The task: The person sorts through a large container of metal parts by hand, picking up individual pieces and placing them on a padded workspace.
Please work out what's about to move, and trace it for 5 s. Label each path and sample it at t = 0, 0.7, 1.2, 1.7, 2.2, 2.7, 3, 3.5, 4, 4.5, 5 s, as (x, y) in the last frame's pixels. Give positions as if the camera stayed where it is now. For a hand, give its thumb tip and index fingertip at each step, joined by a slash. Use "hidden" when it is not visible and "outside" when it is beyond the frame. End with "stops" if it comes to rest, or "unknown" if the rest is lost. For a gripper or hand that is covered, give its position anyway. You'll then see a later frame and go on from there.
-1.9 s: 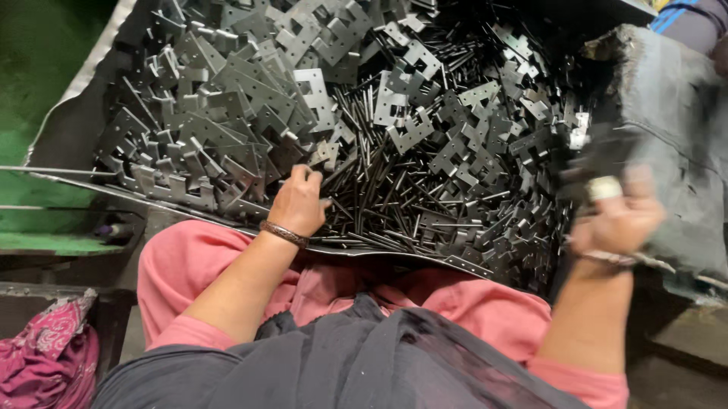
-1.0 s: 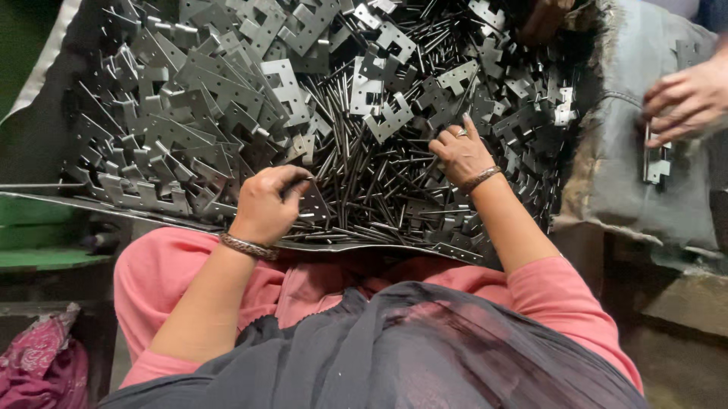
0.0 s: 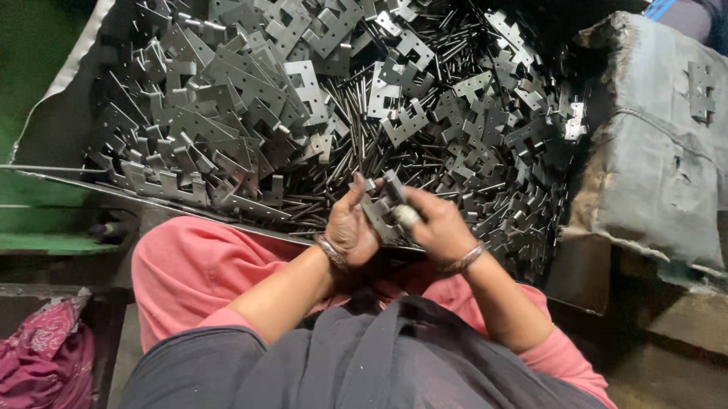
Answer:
notched steel hinge leaf: (378, 216) (701, 131) (683, 164) (683, 164) (683, 164) hidden hidden hidden hidden hidden hidden
notched steel hinge leaf: (396, 193) (701, 131) (685, 168) (685, 168) hidden hidden hidden hidden hidden hidden hidden
notched steel hinge leaf: hidden hidden hidden (355, 214) (353, 188) (373, 218) (389, 226) outside (689, 192) stops
notched steel hinge leaf: hidden hidden (471, 174) (467, 174) (459, 193) (452, 195) (398, 229) outside (689, 192) stops
notched steel hinge leaf: hidden hidden hidden (343, 180) (343, 180) (343, 180) (343, 180) (361, 181) (373, 184) (356, 162) (345, 169)
left hand: (354, 176)/(385, 182) (328, 158)/(332, 141) (358, 186)/(375, 165) (334, 212)/(337, 192) (370, 198)/(383, 179) (391, 212)/(401, 203) (387, 199)/(411, 209) (362, 185)/(338, 153) (365, 180)/(363, 159) (356, 173)/(339, 162) (349, 177)/(343, 172)
right hand: (404, 215)/(404, 190) (671, 172)/(706, 141) (482, 201)/(486, 179) (470, 185)/(474, 175) (457, 191)/(458, 171) (466, 218)/(444, 208) (408, 263)/(393, 231) (703, 205)/outside (493, 246)/(480, 223) (502, 194)/(505, 185) (501, 202)/(503, 195)

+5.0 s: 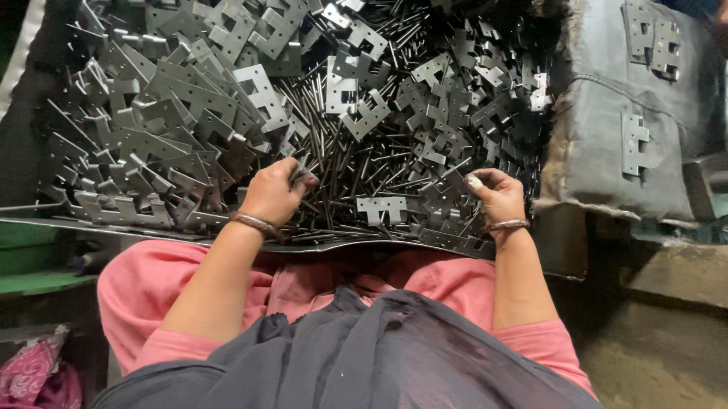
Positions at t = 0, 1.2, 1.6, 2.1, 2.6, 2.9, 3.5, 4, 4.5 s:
notched steel hinge leaf: (301, 173) (494, 160) (632, 115) (619, 138) (619, 138) hidden hidden hidden hidden
notched steel hinge leaf: (453, 187) (498, 159) (633, 115) (619, 138) (619, 138) hidden hidden hidden hidden
notched steel hinge leaf: (366, 114) (363, 120) (324, 129) (254, 146) (297, 168) (232, 160) (315, 190) (449, 161) (536, 136)
notched steel hinge leaf: (381, 209) (381, 209) (381, 209) (373, 208) (397, 195) (449, 193) (323, 194) (457, 161) (572, 137)
notched steel hinge leaf: (262, 97) (262, 97) (262, 97) (262, 97) (262, 97) (262, 97) (262, 97) (262, 97) (303, 105)
left hand: (309, 179)/(303, 175) (360, 153)/(367, 127) (335, 181)/(337, 171) (290, 163)/(287, 118) (299, 179)/(293, 175) (238, 131)/(249, 131) (282, 165)/(328, 161) (254, 80)/(192, 46) (312, 177)/(307, 134)
right hand: (467, 181)/(469, 174) (495, 186)/(494, 163) (616, 152)/(637, 124) (400, 223)/(377, 201) (420, 194)/(417, 182) (451, 170)/(449, 161) (333, 210)/(330, 168) (463, 200)/(452, 164) (569, 167)/(566, 146)

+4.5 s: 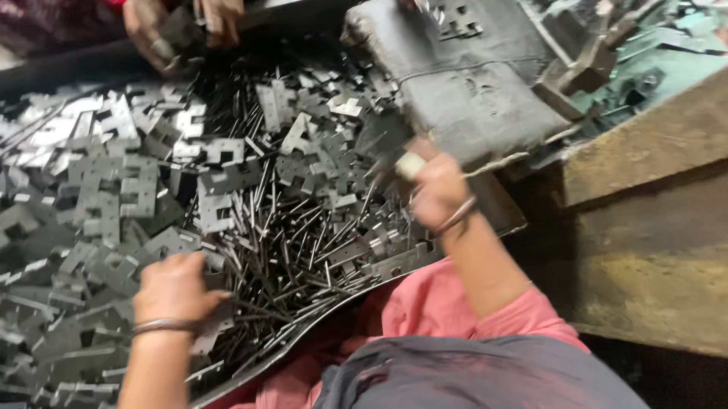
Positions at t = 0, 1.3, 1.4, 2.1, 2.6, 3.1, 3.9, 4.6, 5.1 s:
notched steel hinge leaf: (176, 248) (231, 244) (241, 244) (256, 301) (374, 93) (380, 121) (380, 121) hidden hidden
notched steel hinge leaf: hidden (287, 258) (280, 267) (239, 303) (361, 100) (380, 121) (380, 121) hidden hidden
notched steel hinge leaf: hidden hidden hidden hidden hidden (210, 322) (203, 318) (245, 300) (267, 270)
notched steel hinge leaf: hidden hidden hidden hidden hidden (271, 178) (290, 222) (254, 273) (294, 266)
left hand: (223, 299)/(197, 266) (229, 249)/(230, 236) (236, 244)/(240, 242) (251, 271)/(276, 254) (223, 297)/(209, 282) (225, 289)/(202, 276) (210, 295)/(204, 286) (202, 288)/(243, 259) (281, 257)/(288, 249)
right hand: (406, 163)/(392, 149) (332, 242)/(320, 236) (332, 237)/(323, 237) (304, 283)/(279, 255) (432, 101)/(421, 72) (284, 189)/(275, 158) (309, 215)/(283, 212) (278, 283)/(255, 260) (316, 277)/(305, 260)

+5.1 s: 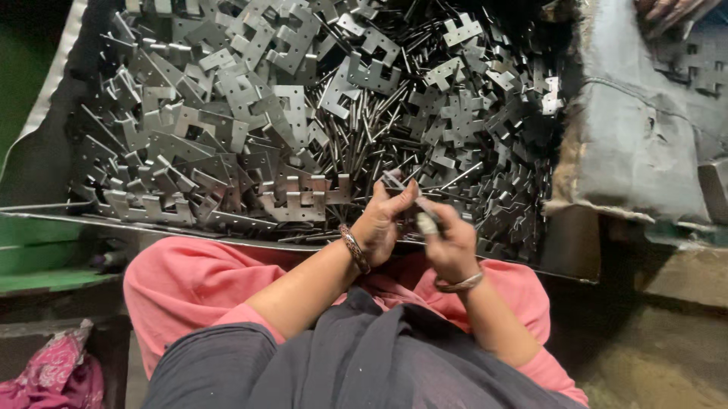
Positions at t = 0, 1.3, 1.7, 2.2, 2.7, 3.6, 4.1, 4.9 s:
notched steel hinge leaf: (398, 191) (397, 199) (645, 120) (657, 141) (657, 141) hidden hidden hidden
notched steel hinge leaf: (414, 202) (397, 199) (645, 120) (657, 141) (657, 141) hidden hidden hidden
notched steel hinge leaf: (318, 190) hidden (335, 188) (320, 166) (345, 134) (360, 210) (485, 179) (704, 144)
notched steel hinge leaf: hidden hidden hidden hidden (468, 124) (402, 196) (487, 178) (704, 144)
left hand: (408, 186)/(408, 183) (366, 169)/(398, 184) (341, 198)/(340, 173) (320, 146)/(323, 143) (344, 147)/(325, 131) (363, 187)/(383, 181) (348, 221)/(365, 192) (278, 114)/(291, 109)
right hand: (418, 223)/(419, 204) (410, 214)/(413, 192) (643, 140)/(668, 117) (490, 127)/(508, 106) (463, 143)/(469, 117) (414, 203)/(404, 175) (493, 190)/(489, 166) (459, 138)/(480, 101)

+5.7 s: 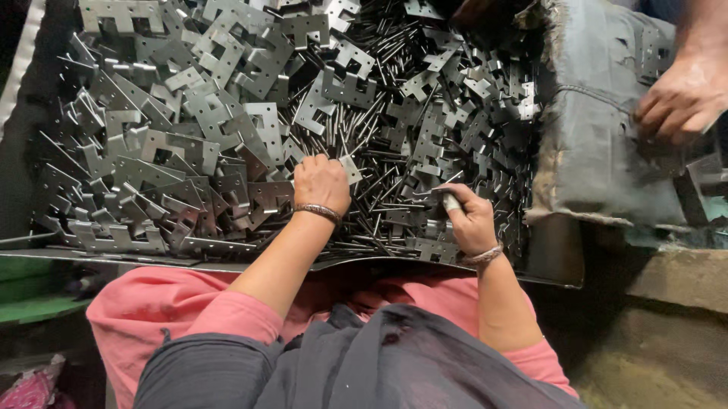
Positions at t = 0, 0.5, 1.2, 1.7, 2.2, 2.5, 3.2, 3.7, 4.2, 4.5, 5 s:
notched steel hinge leaf: (347, 170) (316, 196) (448, 189) (653, 146) (651, 157) (651, 157) hidden hidden hidden hidden hidden
notched steel hinge leaf: (438, 195) (449, 190) (448, 189) (653, 146) (651, 157) (651, 157) hidden hidden hidden hidden hidden
notched steel hinge leaf: hidden hidden hidden (293, 181) (304, 162) (225, 167) (341, 175) (258, 171) (328, 209) (356, 213) (492, 170)
notched steel hinge leaf: hidden hidden hidden hidden hidden (431, 178) (413, 222) (407, 224) (407, 224) (407, 224) (414, 228)
notched steel hinge leaf: hidden hidden hidden hidden hidden hidden hidden (418, 179) (463, 186) (366, 214) (492, 170)
left hand: (333, 177)/(330, 169) (338, 193)/(337, 194) (355, 232)/(353, 184) (296, 188)/(296, 174) (307, 171)/(291, 162) (185, 124)/(206, 123) (321, 178)/(321, 171) (270, 168)/(272, 165) (334, 195)/(352, 182) (327, 183)/(369, 185) (409, 224)/(397, 199)
right hand: (446, 199)/(436, 189) (456, 201)/(461, 175) (462, 202)/(452, 174) (620, 154)/(636, 127) (448, 169)/(434, 134) (449, 180)/(443, 161) (419, 218)/(422, 190) (423, 196)/(427, 169) (475, 190)/(480, 183) (405, 257)/(375, 237) (501, 191)/(510, 163)

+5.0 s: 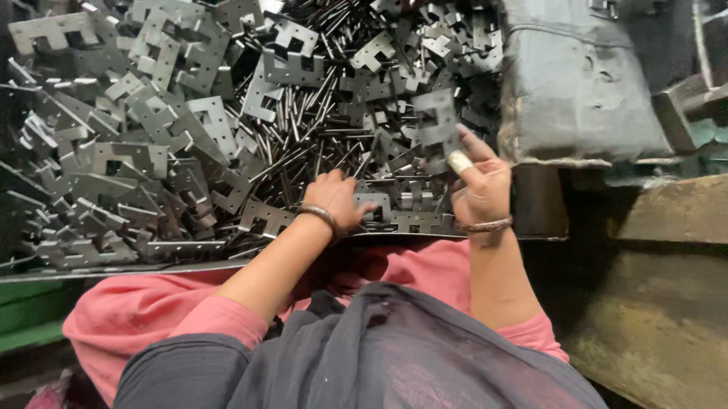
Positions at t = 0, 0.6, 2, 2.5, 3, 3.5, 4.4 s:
notched steel hinge leaf: (438, 131) (575, 84) hidden hidden hidden hidden hidden
notched steel hinge leaf: (369, 206) (316, 202) (294, 206) (599, 43) (572, 83) stops
notched steel hinge leaf: (438, 131) (575, 84) hidden hidden hidden hidden hidden
notched steel hinge leaf: hidden hidden (299, 208) (598, 43) (571, 84) stops
notched steel hinge leaf: (267, 218) (267, 218) (267, 218) (292, 216) (246, 156) (258, 167) (265, 209)
notched steel hinge leaf: hidden hidden hidden hidden hidden (391, 166) (351, 166)
left hand: (370, 201)/(356, 177) (312, 206)/(319, 195) (262, 162)/(298, 163) (283, 221)/(296, 194) (263, 173)/(262, 164) (249, 170)/(246, 166) (264, 195)/(276, 171)
right hand: (454, 152)/(460, 119) (400, 167)/(400, 135) (319, 222)/(302, 189) (583, 77)/(603, 45) (456, 181)/(460, 142) (412, 174)/(401, 163) (370, 181)/(365, 149)

